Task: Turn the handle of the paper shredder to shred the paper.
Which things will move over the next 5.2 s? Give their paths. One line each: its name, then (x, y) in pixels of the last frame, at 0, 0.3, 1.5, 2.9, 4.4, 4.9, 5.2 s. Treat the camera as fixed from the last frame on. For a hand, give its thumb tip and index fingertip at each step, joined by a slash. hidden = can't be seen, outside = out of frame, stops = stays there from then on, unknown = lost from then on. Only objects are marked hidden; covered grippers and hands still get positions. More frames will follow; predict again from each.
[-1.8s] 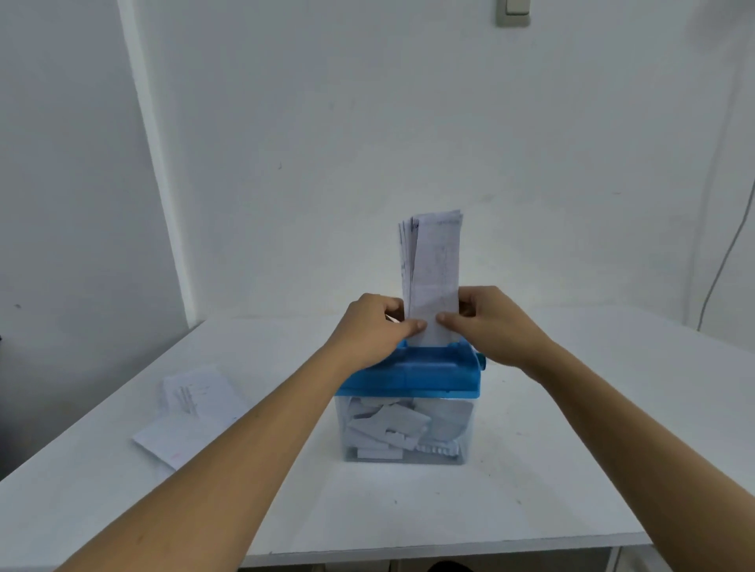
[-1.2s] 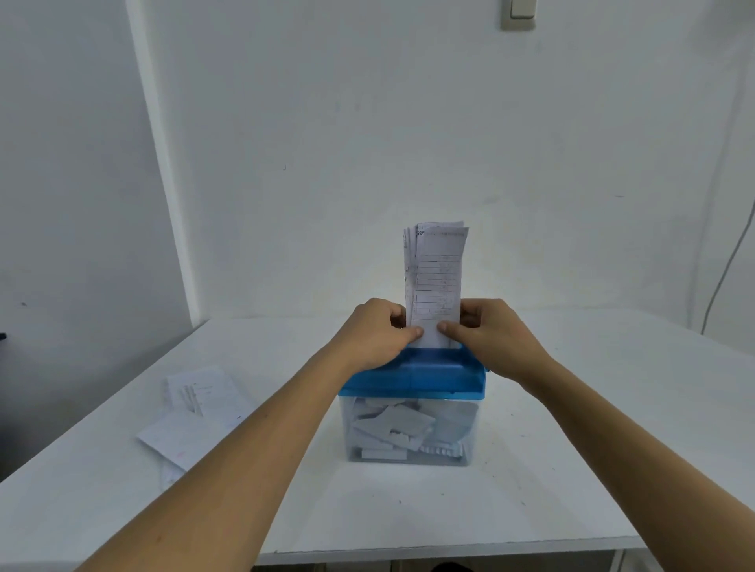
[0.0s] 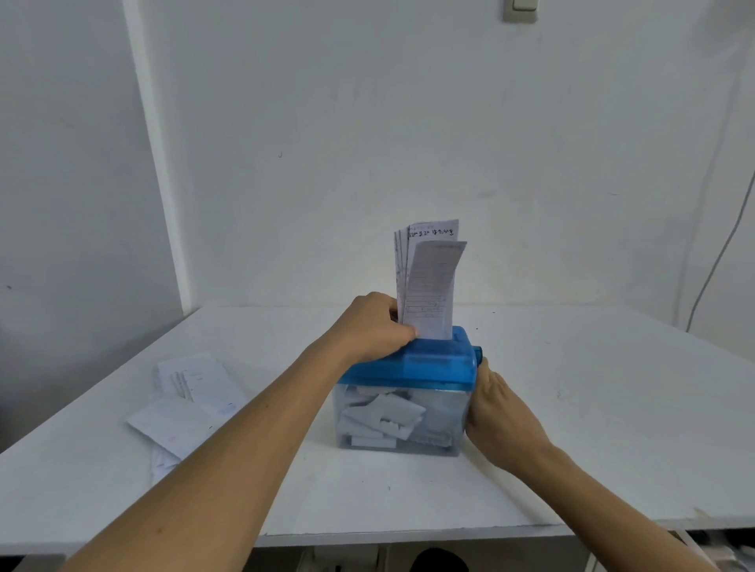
stack of lined paper strips: (429, 284) (424, 298) (426, 311) (424, 318) (421, 325) (425, 327) (428, 334)
blue shredder crank handle with white knob: (479, 360) (475, 371) (490, 351) (485, 396) (481, 375) (487, 395) (500, 367)
left hand: (415, 331)/(413, 312) (453, 362)/(422, 327) (460, 363)/(416, 338) (464, 373)/(414, 335) (466, 376)/(407, 347) (465, 375)/(407, 352) (465, 371)/(416, 344)
right hand: (448, 398)/(451, 366) (459, 396)/(463, 373) (479, 366)/(503, 368) (487, 383)/(483, 432) (479, 383)/(474, 407) (489, 387)/(498, 431) (483, 356)/(536, 397)

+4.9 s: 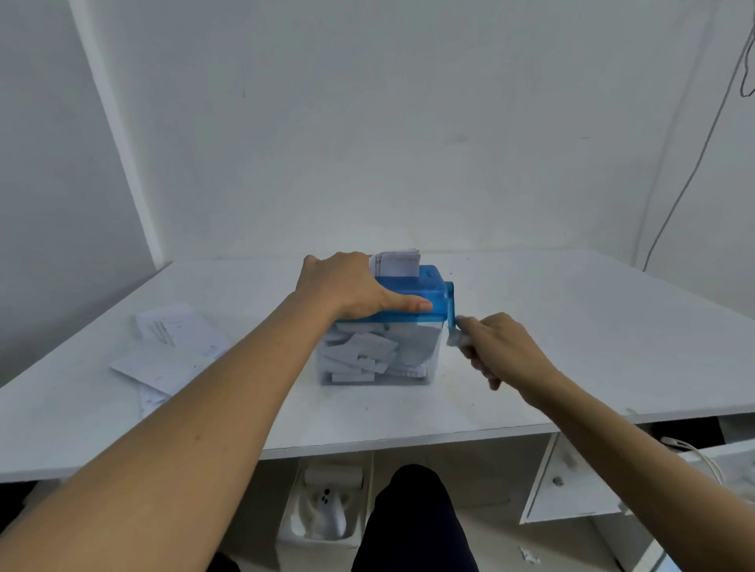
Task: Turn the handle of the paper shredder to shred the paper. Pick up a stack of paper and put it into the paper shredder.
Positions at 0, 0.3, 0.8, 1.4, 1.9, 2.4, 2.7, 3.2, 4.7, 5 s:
white paper stack with pink marks: (162, 368) (162, 368) (162, 368) (162, 368) (162, 368) (162, 368) (162, 368) hidden (183, 318) (183, 338)
blue shredder crank handle with white knob: (453, 321) (462, 289) (450, 266) (453, 294) (457, 316) (447, 264) (453, 281) stops
left hand: (434, 304)/(381, 289) (434, 301)/(390, 283) (432, 302)/(389, 269) (432, 303)/(386, 275) (433, 302)/(388, 273) (433, 303)/(389, 273) (434, 302)/(389, 273) (339, 231)/(322, 209) (148, 353)/(146, 348) (172, 353)/(166, 344)
right hand: (456, 317)/(463, 354) (450, 286)/(494, 317) (448, 234)/(444, 251) (448, 300)/(442, 313) (460, 310)/(461, 334) (445, 232)/(445, 253) (439, 271)/(441, 279) (367, 229)/(370, 236) (209, 321)/(220, 335) (209, 339)/(222, 344)

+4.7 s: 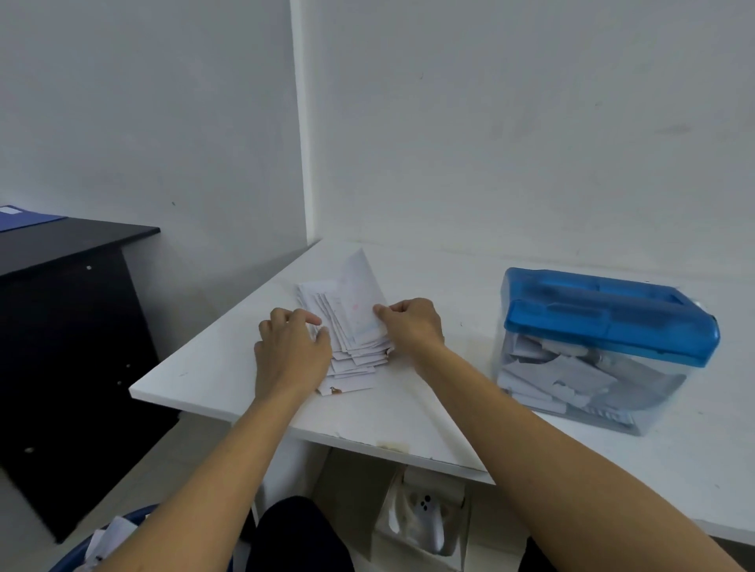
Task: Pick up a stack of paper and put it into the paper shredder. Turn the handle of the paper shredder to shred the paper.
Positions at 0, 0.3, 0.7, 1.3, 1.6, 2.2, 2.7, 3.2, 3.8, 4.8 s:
white paper stack with pink marks: (360, 297) (353, 316) (364, 275) (541, 150) (601, 198) (606, 205) (616, 208) (604, 209) (601, 213) (616, 237)
blue shredder crank handle with white knob: (701, 310) (701, 310) (701, 310) (701, 310) (701, 310) (701, 310) (701, 310) (701, 310) (691, 329) outside
left hand: (319, 324)/(316, 318) (339, 329)/(331, 319) (358, 308)/(341, 293) (511, 207)/(510, 211) (577, 251)/(557, 256) (570, 255)/(549, 257) (590, 266)/(564, 256) (576, 268)/(561, 255) (568, 268)/(553, 259) (644, 303)/(572, 265)
right hand: (373, 304)/(382, 320) (370, 322)/(377, 328) (384, 292)/(387, 307) (538, 213)/(543, 233) (594, 250)/(593, 270) (577, 262)/(588, 281) (581, 268)/(588, 283) (713, 342)/(684, 278) (624, 381)/(634, 334) (740, 300)/outside

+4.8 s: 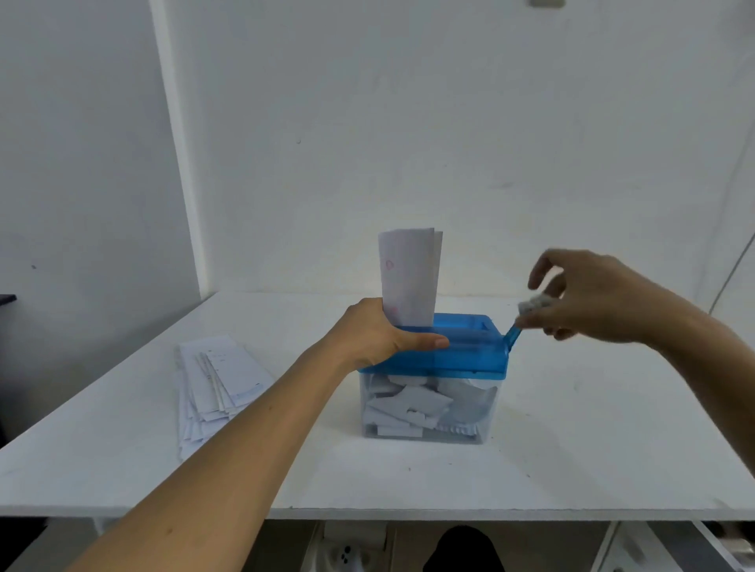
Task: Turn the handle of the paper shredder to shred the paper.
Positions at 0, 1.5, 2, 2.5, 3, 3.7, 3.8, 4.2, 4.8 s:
white paper stack with pink marks: (410, 285) (409, 303) (410, 310) (410, 315) (409, 324) hidden hidden hidden hidden
blue shredder crank handle with white knob: (519, 323) (518, 317) (513, 347) (518, 386) (518, 319) (512, 343) (513, 351) (511, 382) (533, 344)
left hand: (450, 333)/(414, 303) (440, 347)/(420, 318) (441, 349)/(416, 316) (443, 348)/(415, 313) (442, 355)/(418, 311) (442, 353)/(416, 309) (442, 353)/(415, 308) (444, 349)/(412, 306) (441, 357)/(418, 310)
right hand: (512, 323)/(526, 299) (524, 280)/(527, 281) (503, 326)/(497, 339) (517, 390)/(519, 420) (514, 279)/(529, 270) (506, 336)/(493, 342) (506, 350)/(491, 354) (505, 388)/(505, 405) (530, 347)/(549, 373)

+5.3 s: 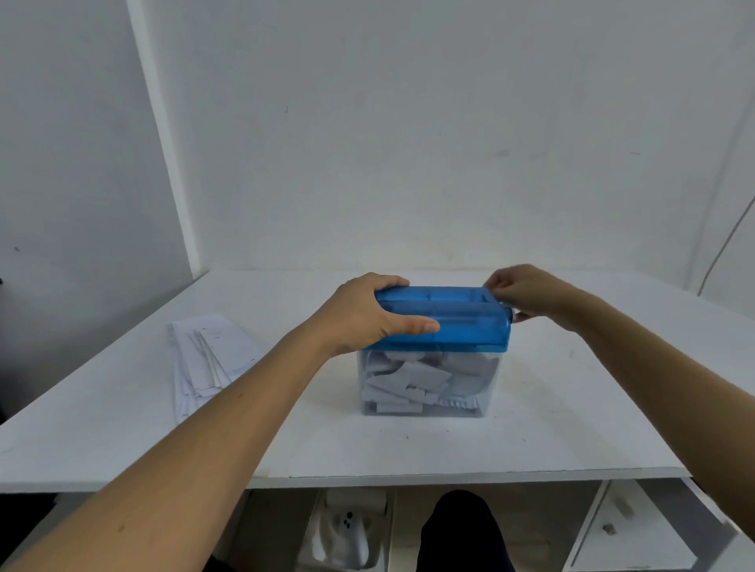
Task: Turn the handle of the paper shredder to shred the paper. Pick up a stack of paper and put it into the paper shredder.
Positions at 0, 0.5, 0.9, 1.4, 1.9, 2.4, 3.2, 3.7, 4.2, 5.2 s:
white paper stack with handwriting: (232, 349) (232, 349) (232, 349) (232, 349) (238, 346) (232, 310) (296, 198) (409, 226) (405, 228) (402, 229)
left hand: (437, 324)/(410, 282) (396, 254)/(393, 260) (213, 331)/(200, 321) (217, 376)/(216, 349) (221, 381)/(214, 360) (208, 362)/(203, 346) (290, 224)/(301, 230) (400, 268)/(390, 253) (399, 269)/(394, 258) (398, 276)/(397, 260)
right hand: (485, 296)/(483, 300) (441, 261)/(432, 261) (300, 267)/(295, 268) (233, 361)/(273, 342) (257, 355)/(267, 350) (273, 331)/(278, 340) (316, 254)/(302, 254) (409, 275)/(415, 259) (412, 278)/(412, 258) (471, 361)/(466, 329)

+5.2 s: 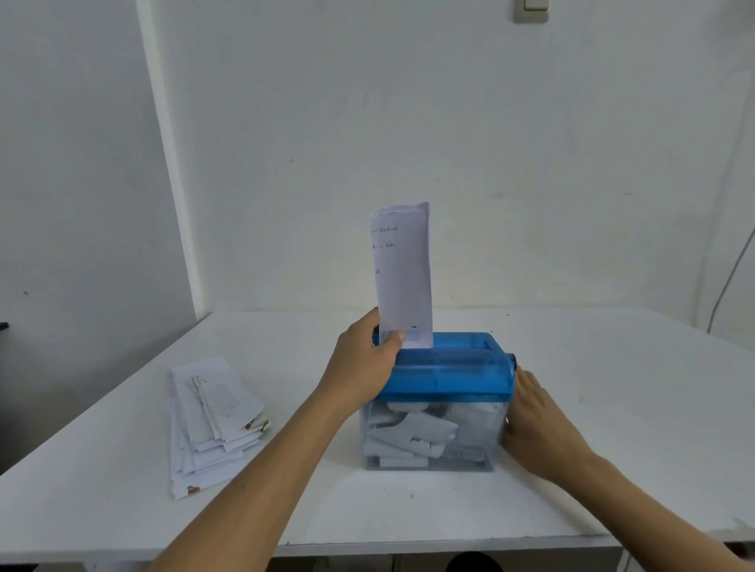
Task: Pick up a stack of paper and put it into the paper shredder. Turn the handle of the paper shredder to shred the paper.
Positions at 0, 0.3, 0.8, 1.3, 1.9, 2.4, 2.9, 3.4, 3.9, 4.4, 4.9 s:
white paper stack with handwriting: (402, 277) (403, 282) (409, 289) (405, 296) (406, 303) (407, 310) (409, 319) (411, 327) (410, 336) (410, 343) (409, 347)
blue shredder crank handle with white knob: (514, 368) (513, 376) (525, 401) (526, 345) (519, 370) (522, 408) (533, 352) (523, 375) (535, 394) (515, 338) (522, 376)
left hand: (400, 323)/(398, 306) (400, 327)/(400, 316) (440, 341)/(405, 318) (437, 342)/(407, 320) (447, 359)/(411, 320) (454, 362)/(413, 324) (449, 365)/(416, 326) (452, 374)/(419, 329) (451, 378)/(415, 326) (447, 376)/(413, 334) (446, 375)/(411, 332)
right hand: (477, 410)/(470, 376) (491, 424)/(486, 398) (517, 438)/(546, 434) (512, 333)/(526, 307) (507, 364)/(485, 374) (529, 408)/(520, 453) (538, 303)/(537, 320) (503, 364)/(491, 388) (546, 410)/(548, 441) (511, 300)/(514, 311) (505, 387)/(498, 414)

